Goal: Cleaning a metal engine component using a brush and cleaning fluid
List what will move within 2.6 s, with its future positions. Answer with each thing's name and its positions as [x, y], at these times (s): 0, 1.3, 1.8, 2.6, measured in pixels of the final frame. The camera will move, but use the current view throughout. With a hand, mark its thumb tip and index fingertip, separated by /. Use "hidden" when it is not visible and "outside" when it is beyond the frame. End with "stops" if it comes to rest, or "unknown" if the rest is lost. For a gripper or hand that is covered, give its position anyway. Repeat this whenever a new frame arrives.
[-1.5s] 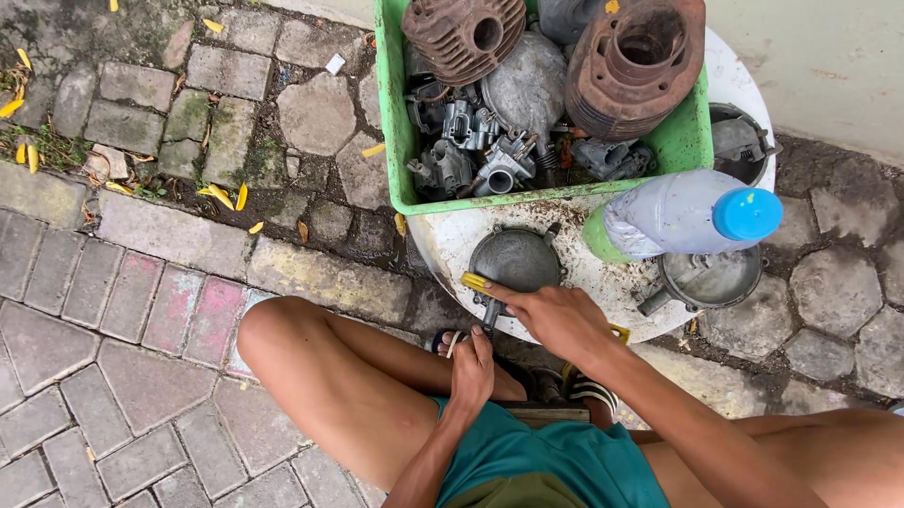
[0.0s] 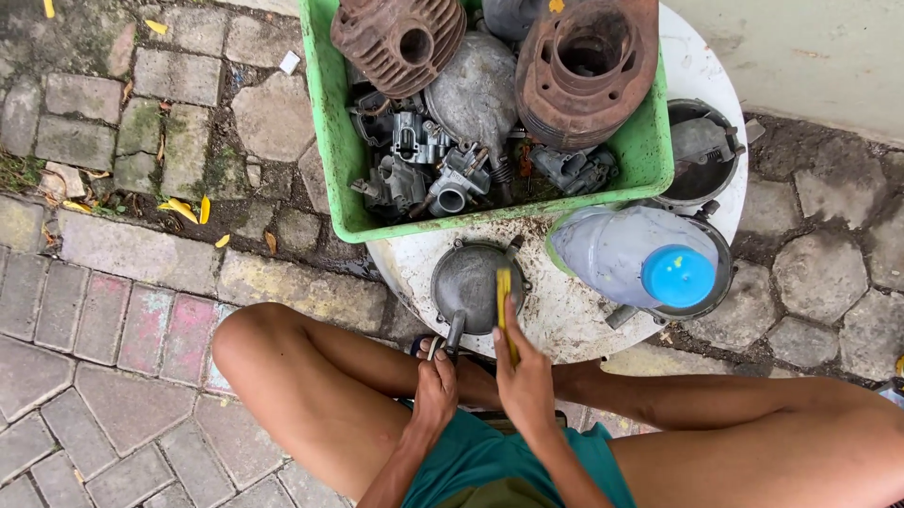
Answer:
yellow cleaning brush: [510, 343] [524, 327] [557, 299] [542, 308]
right hand: [494, 338]/[510, 298] [510, 322]/[495, 288] [520, 289]/[513, 260] [507, 293]/[503, 262]

